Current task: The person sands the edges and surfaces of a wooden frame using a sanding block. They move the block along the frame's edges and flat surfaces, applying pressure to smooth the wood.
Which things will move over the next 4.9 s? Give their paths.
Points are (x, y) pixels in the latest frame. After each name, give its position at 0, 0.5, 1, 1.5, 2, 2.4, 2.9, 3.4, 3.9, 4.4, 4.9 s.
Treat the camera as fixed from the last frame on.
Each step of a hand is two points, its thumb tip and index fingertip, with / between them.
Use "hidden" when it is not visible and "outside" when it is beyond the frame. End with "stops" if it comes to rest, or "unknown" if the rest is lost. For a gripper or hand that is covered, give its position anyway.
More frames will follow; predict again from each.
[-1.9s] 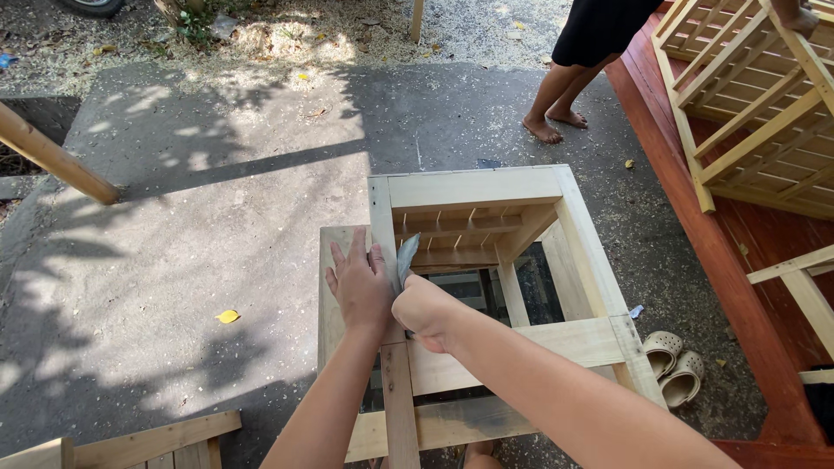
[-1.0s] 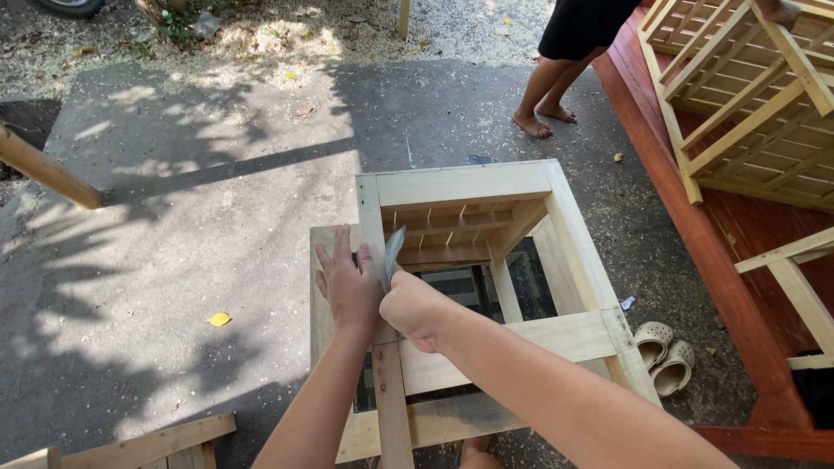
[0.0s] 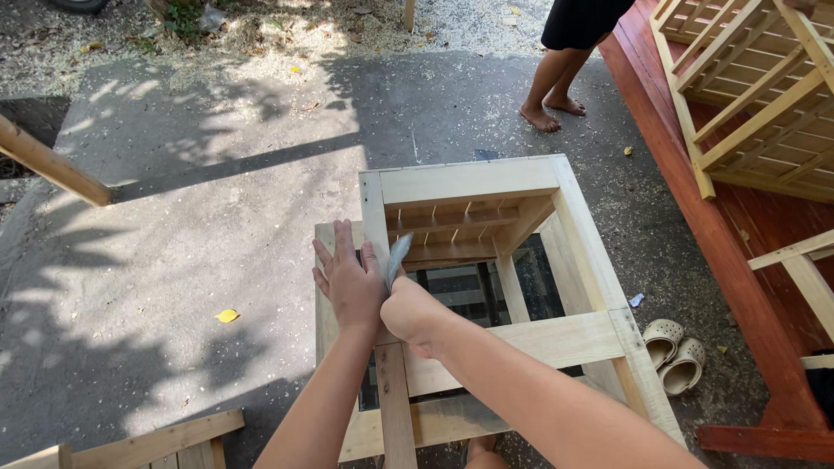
sheet of sandpaper: (396, 261) (395, 255) (403, 266) (388, 247) (386, 232) (385, 229) (372, 252) (393, 227) (379, 260) (355, 267) (346, 263)
left hand: (368, 245)/(343, 221) (368, 246)/(345, 223) (369, 247)/(346, 224) (362, 247)/(340, 225) (355, 248)/(334, 228) (355, 246)/(334, 227) (346, 247)/(329, 228) (347, 249)/(331, 229) (345, 248)/(332, 233) (346, 249)/(334, 230) (295, 245)/(317, 235)
right hand: (388, 311)/(379, 281) (395, 311)/(371, 272) (390, 311)/(375, 281) (384, 300)/(369, 260) (374, 278)/(362, 260) (366, 269)/(359, 257) (361, 293)/(368, 236) (407, 269)/(388, 255) (371, 307)/(366, 278) (372, 311)/(383, 262) (338, 319)/(362, 256)

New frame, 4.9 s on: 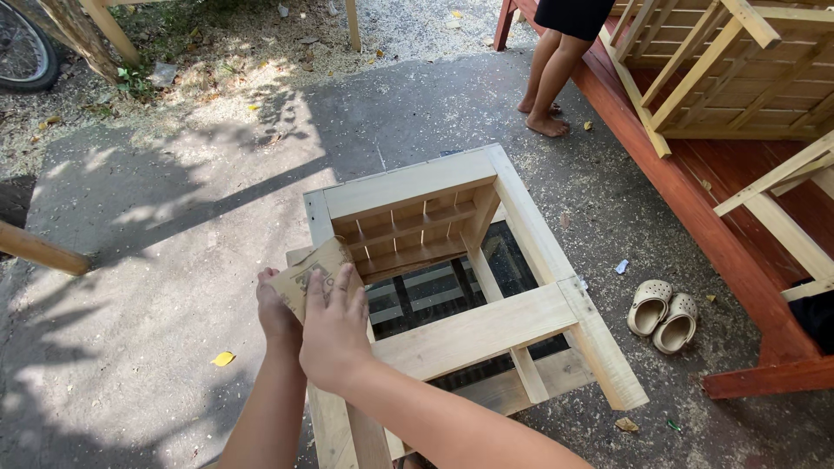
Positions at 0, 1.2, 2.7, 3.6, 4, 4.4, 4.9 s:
sheet of sandpaper: (313, 278) (410, 300) (408, 317) (387, 294) (395, 300) (390, 300) (408, 314)
left hand: (260, 269)/(282, 256) (327, 318)/(297, 300) (338, 327)/(317, 307) (335, 344)/(314, 326) (333, 328)/(343, 347) (336, 326)/(343, 352) (336, 327)/(328, 348)
right hand: (312, 331)/(325, 267) (407, 357)/(379, 293) (387, 350)/(357, 316) (392, 342)/(351, 308) (401, 345)/(362, 306) (394, 349)/(357, 311) (408, 350)/(361, 320)

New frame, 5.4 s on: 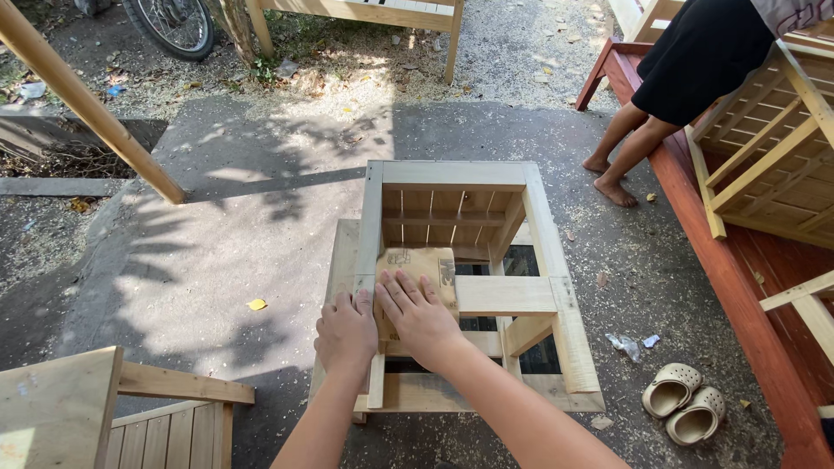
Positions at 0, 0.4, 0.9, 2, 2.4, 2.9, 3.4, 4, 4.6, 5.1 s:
sheet of sandpaper: (417, 287) (412, 281) (423, 290) (427, 300) (426, 298) (421, 284) (418, 283) (418, 294) (415, 302) (414, 295)
left hand: (362, 293)/(343, 293) (361, 292)/(348, 288) (363, 291)/(346, 280) (370, 287)/(348, 271) stops

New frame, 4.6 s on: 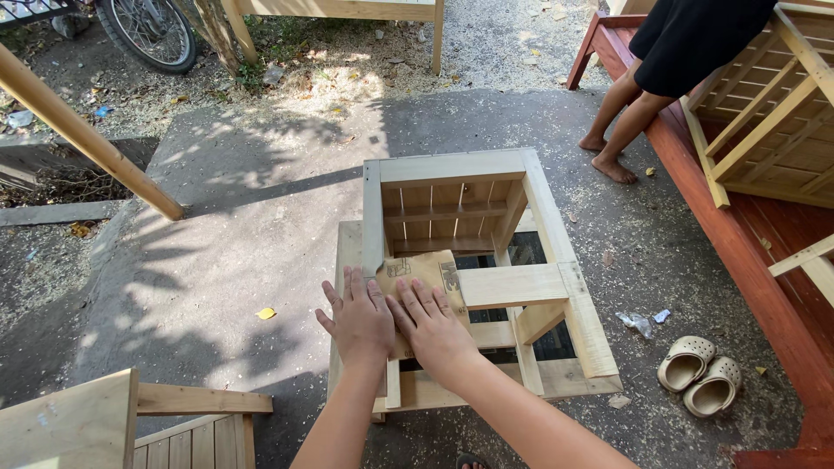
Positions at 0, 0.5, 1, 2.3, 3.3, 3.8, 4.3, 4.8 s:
sheet of sandpaper: (421, 296) (419, 289) (411, 279) (432, 300) (425, 279) (446, 301) (444, 276) (454, 288)
right hand: (411, 328)/(386, 285) (410, 331)/(381, 287) (413, 331)/(382, 286) (416, 322)/(394, 283) (425, 320)/(403, 279) (433, 322)/(411, 278) (445, 319)/(425, 277) (451, 321)/(430, 276)

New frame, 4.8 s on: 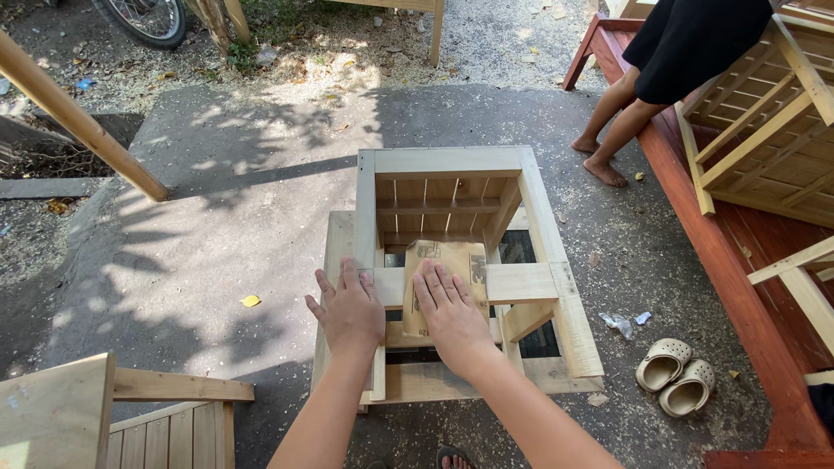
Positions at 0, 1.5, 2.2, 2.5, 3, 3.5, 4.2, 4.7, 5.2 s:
sheet of sandpaper: (444, 284) (421, 293) (437, 292) (442, 273) (469, 298) (471, 281) (481, 294) (474, 276) (474, 276)
left hand: (366, 277)/(346, 260) (366, 279)/(346, 261) (367, 278)/(347, 260) (371, 280)/(346, 259) (369, 278)/(344, 259) (372, 279)/(342, 258) (370, 279)/(341, 260) (373, 281)/(344, 256) (383, 279)/(357, 250)
right hand: (440, 317)/(421, 271) (409, 329)/(376, 282) (432, 318)/(413, 274) (441, 313)/(429, 270) (458, 315)/(442, 270) (467, 315)/(449, 271) (471, 314)/(456, 268) (467, 304)/(454, 263) (467, 305)/(455, 264)

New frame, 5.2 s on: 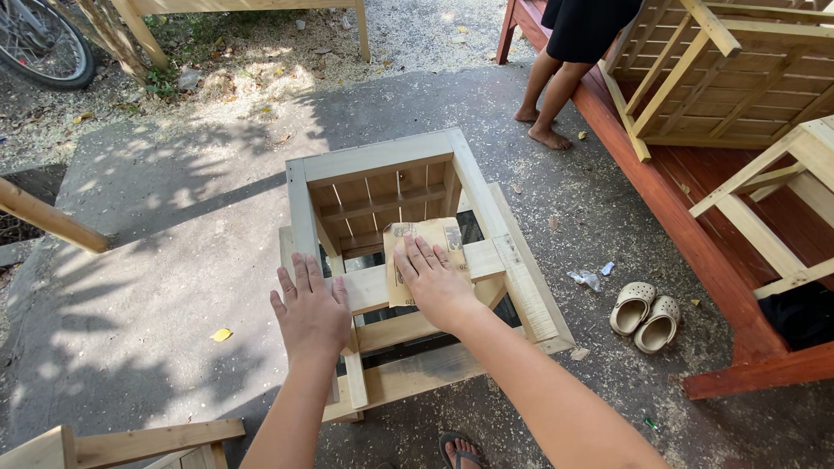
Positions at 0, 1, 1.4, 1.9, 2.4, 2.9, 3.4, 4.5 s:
sheet of sandpaper: (426, 259) (431, 281) (402, 279) (366, 271) (384, 287) (462, 254) (472, 252) (435, 259)
left hand: (336, 281)/(306, 257) (322, 285)/(302, 260) (318, 303)/(298, 278) (327, 293)/(309, 277) (327, 290)/(303, 274) stops
right hand: (425, 289)/(406, 251) (420, 304)/(397, 263) (389, 307)/(365, 268) (359, 314)/(338, 276) (376, 323)/(337, 286) (466, 286)/(430, 247) (464, 279)/(441, 240) (427, 291)/(397, 256)

